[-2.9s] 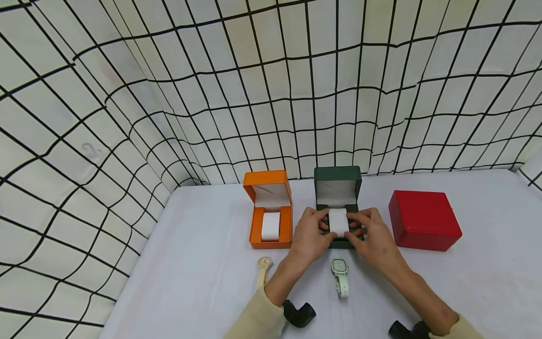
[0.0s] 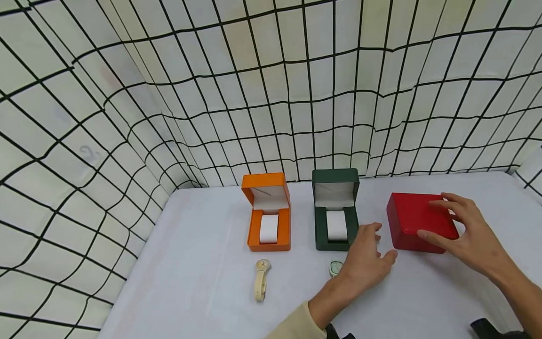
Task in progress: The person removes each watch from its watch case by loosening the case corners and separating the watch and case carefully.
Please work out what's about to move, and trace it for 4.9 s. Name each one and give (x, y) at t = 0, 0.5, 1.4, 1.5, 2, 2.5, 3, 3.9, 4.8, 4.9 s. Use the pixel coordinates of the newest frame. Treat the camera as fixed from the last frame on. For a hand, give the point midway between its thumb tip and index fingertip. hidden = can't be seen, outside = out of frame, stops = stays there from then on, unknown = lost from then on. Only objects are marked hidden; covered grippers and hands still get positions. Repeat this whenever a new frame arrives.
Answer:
left hand: (378, 237) (384, 240) (394, 239) (394, 239) (394, 235) (391, 230) stops
right hand: (413, 218) (415, 217) (417, 220) (418, 220) (418, 221) (417, 221) (417, 218) (418, 208) (418, 195) (418, 193)

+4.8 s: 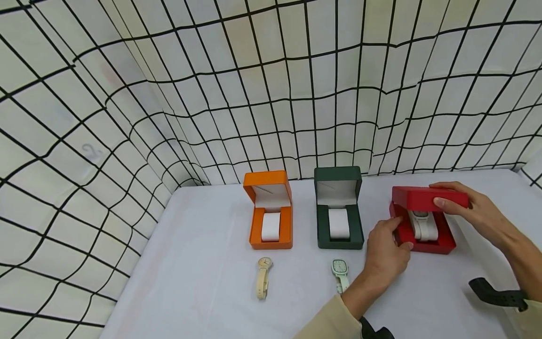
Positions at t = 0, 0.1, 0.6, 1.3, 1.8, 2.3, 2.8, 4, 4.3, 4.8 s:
red watch box: (426, 218) (425, 218) (425, 215) (425, 211) stops
white square-faced watch: (423, 222) (423, 222) (423, 222) (423, 222) (423, 222) (423, 222) (421, 216) (427, 221) (428, 220) (434, 215)
right hand: (421, 193) (422, 192) (422, 181) (429, 174) (431, 173) (433, 200) (410, 214) (414, 220) (415, 217) (418, 211)

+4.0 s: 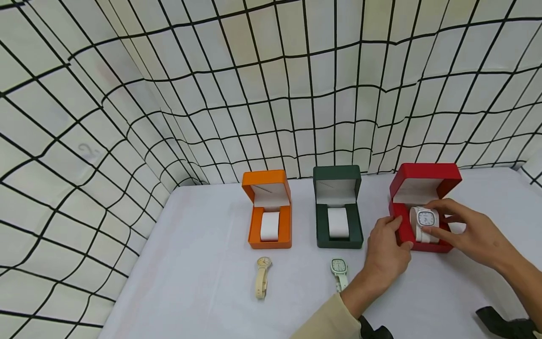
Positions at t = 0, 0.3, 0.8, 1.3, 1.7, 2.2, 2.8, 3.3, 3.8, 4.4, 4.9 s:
white square-faced watch: (427, 222) (429, 221) (434, 216) (436, 215) (432, 217) (432, 223) (431, 226) (434, 227) (436, 229) (438, 232) (441, 237)
left hand: (396, 228) (395, 228) (395, 227) (398, 224) (405, 208) (410, 212) (407, 214) (406, 217) (403, 217) (403, 215) (401, 213)
right hand: (413, 219) (414, 216) (418, 210) (421, 210) (418, 212) (412, 221) (410, 224) (412, 225) (416, 226) (421, 219) (426, 224)

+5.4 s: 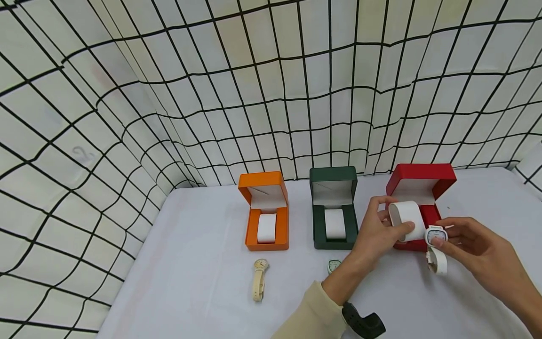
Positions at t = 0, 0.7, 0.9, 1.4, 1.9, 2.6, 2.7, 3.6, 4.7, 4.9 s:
white square-faced watch: (436, 249) (433, 269) (431, 275) (431, 281) stops
white watch cushion: (407, 220) (406, 217) (406, 217) (407, 219) (410, 222) (417, 223) (420, 224) (423, 221) stops
left hand: (392, 212) (390, 210) (390, 210) (391, 210) (394, 213) (401, 216) (403, 218) stops
right hand: (423, 232) (417, 254) (415, 258) (412, 267) (410, 268) (425, 238) (426, 233) (421, 227) (418, 222) (417, 222)

